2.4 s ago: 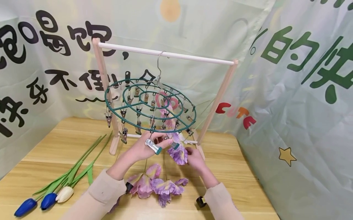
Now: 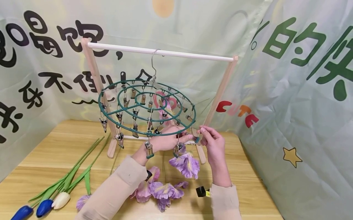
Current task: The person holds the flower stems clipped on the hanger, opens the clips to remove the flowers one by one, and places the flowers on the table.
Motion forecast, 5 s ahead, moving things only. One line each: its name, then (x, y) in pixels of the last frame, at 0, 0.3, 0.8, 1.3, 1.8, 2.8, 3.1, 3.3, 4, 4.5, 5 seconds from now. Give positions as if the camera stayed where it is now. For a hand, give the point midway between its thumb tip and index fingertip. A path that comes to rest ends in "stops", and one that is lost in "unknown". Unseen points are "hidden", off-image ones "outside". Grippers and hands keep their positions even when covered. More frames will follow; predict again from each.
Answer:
purple artificial flower: (186, 163) (185, 164) (184, 165) (184, 165) (190, 165) (198, 182) (196, 188) (194, 191) stops
left hand: (190, 140) (188, 139) (187, 139) (186, 138) (183, 136) (183, 132) (184, 132) (183, 133) (182, 133) (182, 134) (187, 132)
right hand: (204, 128) (203, 129) (202, 130) (202, 129) (207, 130) (200, 150) (195, 158) (191, 160) (188, 163) (190, 164) (200, 153)

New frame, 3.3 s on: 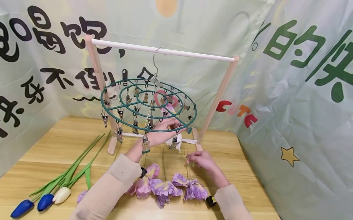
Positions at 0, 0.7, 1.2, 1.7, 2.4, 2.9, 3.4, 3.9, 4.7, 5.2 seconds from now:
white artificial flower: (176, 141) (176, 141) (176, 141) (176, 141) (176, 141) (182, 147) (181, 150) (182, 153) (184, 159) (185, 164)
left hand: (184, 131) (183, 131) (183, 132) (188, 130) (189, 136) (189, 138) (189, 138) (189, 134) (188, 129) (189, 134)
right hand: (191, 158) (188, 161) (190, 162) (200, 151) (204, 122) (198, 116) (197, 117) (201, 119) (203, 124) (201, 125)

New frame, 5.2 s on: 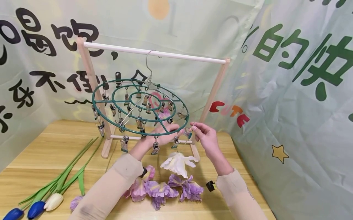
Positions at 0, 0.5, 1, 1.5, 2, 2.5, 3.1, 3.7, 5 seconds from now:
white artificial flower: (179, 163) (177, 165) (177, 166) (177, 167) (182, 169) (191, 173) (205, 187) (218, 198) (211, 198)
right hand: (195, 126) (194, 127) (194, 128) (195, 128) (198, 129) (204, 130) (209, 144) (210, 155) (202, 166)

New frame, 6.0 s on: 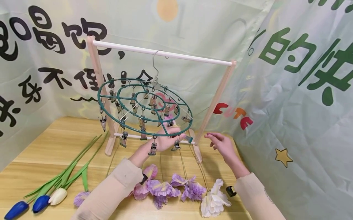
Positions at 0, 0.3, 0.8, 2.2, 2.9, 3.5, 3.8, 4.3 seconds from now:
pink artificial flower: (169, 119) (169, 119) (169, 129) (189, 145) stops
left hand: (183, 139) (184, 141) (180, 143) (187, 125) (193, 129) stops
right hand: (211, 135) (204, 125) (198, 120) (207, 118) (204, 117) stops

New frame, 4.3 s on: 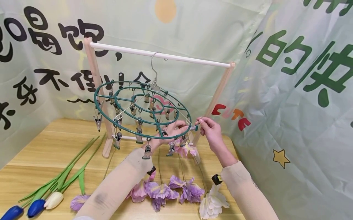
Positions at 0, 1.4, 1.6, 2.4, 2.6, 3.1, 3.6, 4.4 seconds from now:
pink artificial flower: (185, 148) (186, 150) (187, 151) (223, 169) (226, 176) (224, 183) (225, 183) (227, 182)
right hand: (202, 120) (203, 122) (204, 123) (222, 135) (223, 142) (219, 154) (215, 159) (224, 149)

